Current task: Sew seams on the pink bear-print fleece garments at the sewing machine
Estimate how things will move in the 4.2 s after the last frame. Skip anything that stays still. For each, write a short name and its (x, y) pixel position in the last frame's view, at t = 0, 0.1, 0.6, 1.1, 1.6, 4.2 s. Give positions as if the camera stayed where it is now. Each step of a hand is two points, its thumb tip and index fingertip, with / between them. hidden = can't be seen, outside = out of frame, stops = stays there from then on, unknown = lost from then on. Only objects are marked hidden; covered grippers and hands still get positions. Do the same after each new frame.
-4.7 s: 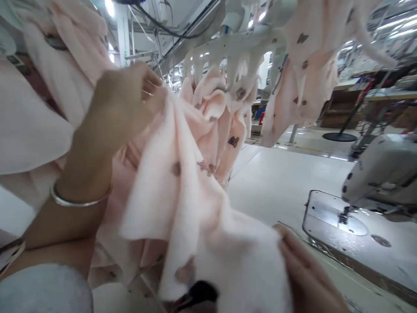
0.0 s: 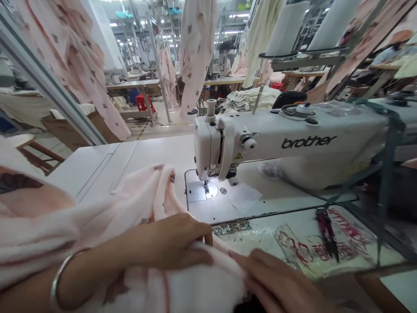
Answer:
pink bear-print fleece garment: (124, 226) (124, 223) (130, 232) (141, 227) (140, 228) (125, 217)
left hand: (211, 266)/(211, 256) (210, 251)/(207, 245) (235, 268)/(229, 245) (235, 254)/(230, 245) (229, 245)/(228, 247) (201, 185)/(195, 187)

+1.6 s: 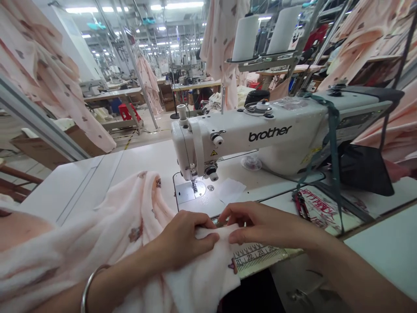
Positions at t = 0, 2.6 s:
pink bear-print fleece garment: (127, 235) (113, 228)
left hand: (215, 236)/(216, 239) (188, 186)/(182, 188)
right hand: (232, 238)/(225, 229) (217, 185)/(210, 186)

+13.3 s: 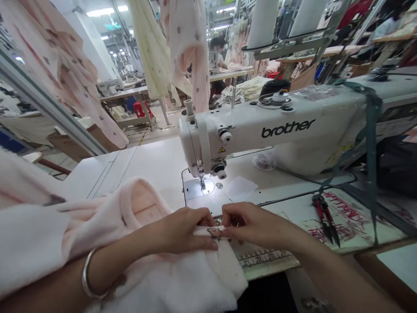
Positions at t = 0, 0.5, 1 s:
left hand: (218, 246)/(211, 230) (217, 232)/(210, 239) (212, 234)/(212, 237)
right hand: (222, 232)/(231, 233) (228, 228)/(235, 225) (222, 231)/(224, 230)

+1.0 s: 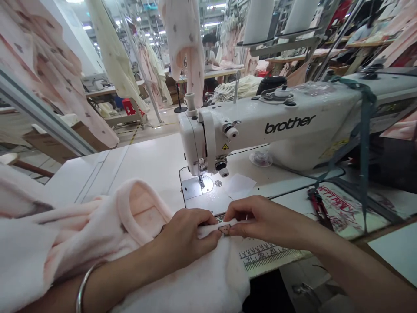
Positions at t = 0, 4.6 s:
pink bear-print fleece garment: (117, 239) (35, 286)
left hand: (216, 233)/(216, 236) (179, 193)/(174, 202)
right hand: (227, 230)/(228, 228) (196, 239)/(185, 222)

